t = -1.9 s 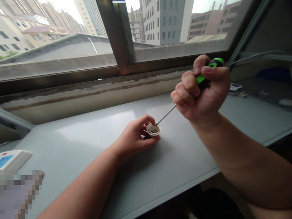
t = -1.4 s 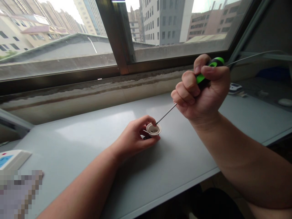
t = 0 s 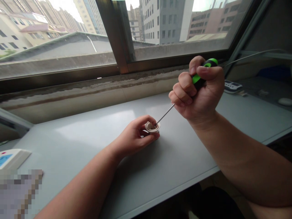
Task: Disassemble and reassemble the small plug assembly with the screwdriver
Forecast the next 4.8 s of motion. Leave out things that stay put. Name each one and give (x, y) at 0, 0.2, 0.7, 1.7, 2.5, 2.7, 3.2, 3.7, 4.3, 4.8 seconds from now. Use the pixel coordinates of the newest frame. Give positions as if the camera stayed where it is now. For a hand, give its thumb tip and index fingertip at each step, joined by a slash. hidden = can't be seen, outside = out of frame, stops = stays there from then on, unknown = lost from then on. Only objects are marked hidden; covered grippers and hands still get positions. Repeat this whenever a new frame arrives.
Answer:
green and black screwdriver: (197, 81) (197, 80) (197, 80) (198, 78) (198, 78) (199, 78) (197, 79) (197, 79) (197, 85) (200, 89)
left hand: (160, 136)/(155, 130) (160, 135)/(154, 129) (160, 135)/(154, 128) (160, 135)/(155, 131) (159, 135)/(156, 132) (159, 136)/(156, 132) (159, 135)/(156, 133) (160, 136)/(153, 129) (162, 139)/(161, 124) (163, 141)/(164, 128)
right hand: (203, 59)/(198, 76) (203, 59)/(197, 75) (202, 60)/(197, 77) (204, 59)/(199, 74) (206, 59)/(200, 75) (206, 58)/(201, 74) (200, 62)/(199, 75) (203, 59)/(197, 75) (209, 57)/(199, 80) (213, 55)/(207, 86)

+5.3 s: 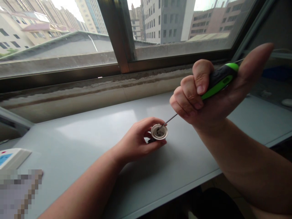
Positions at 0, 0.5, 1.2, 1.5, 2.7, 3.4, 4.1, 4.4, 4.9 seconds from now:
green and black screwdriver: (209, 91) (210, 92) (210, 93) (209, 93) (177, 97) (175, 109) (176, 106) (172, 106) (172, 105)
round white socket with black plug base: (159, 133) (159, 133) (160, 132) (160, 133) (161, 138) stops
left hand: (166, 143)/(166, 129) (166, 143)/(167, 129) (165, 143)/(166, 130) (165, 142)/(166, 130) (167, 146)/(165, 133) (167, 147)/(163, 139) stops
right hand: (270, 15)/(220, 91) (264, 18)/(222, 93) (257, 21)/(221, 94) unknown

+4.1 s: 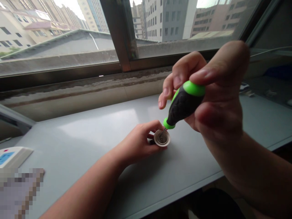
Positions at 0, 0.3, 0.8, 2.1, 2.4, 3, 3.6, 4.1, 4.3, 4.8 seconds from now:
green and black screwdriver: (180, 107) (176, 107) (175, 106) (177, 106) (171, 104) (167, 113) (163, 118) (170, 114) (166, 114) (170, 115)
right hand: (187, 113)/(204, 88) (177, 115)/(203, 94) (173, 116)/(202, 89) (186, 107)/(187, 93) (177, 115)/(196, 92) (179, 110)/(181, 99) unknown

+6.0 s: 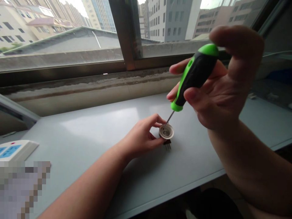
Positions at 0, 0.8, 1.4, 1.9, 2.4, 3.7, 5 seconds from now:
green and black screwdriver: (188, 83) (179, 93) (179, 93) stops
left hand: (167, 139)/(166, 129) (171, 142)/(169, 132) (171, 142)/(171, 131) stops
right hand: (179, 103)/(210, 43) (171, 119)/(190, 68) (172, 117)/(194, 70) (171, 117)/(190, 71) (172, 118)/(191, 70) (171, 117)/(196, 69) (174, 116)/(188, 71)

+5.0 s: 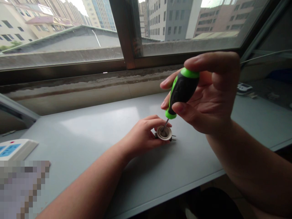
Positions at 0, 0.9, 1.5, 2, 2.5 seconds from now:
right hand: (172, 116)/(187, 71) (166, 127)/(192, 73) (177, 126)/(194, 76) (179, 126)/(194, 74) (179, 126)/(196, 76)

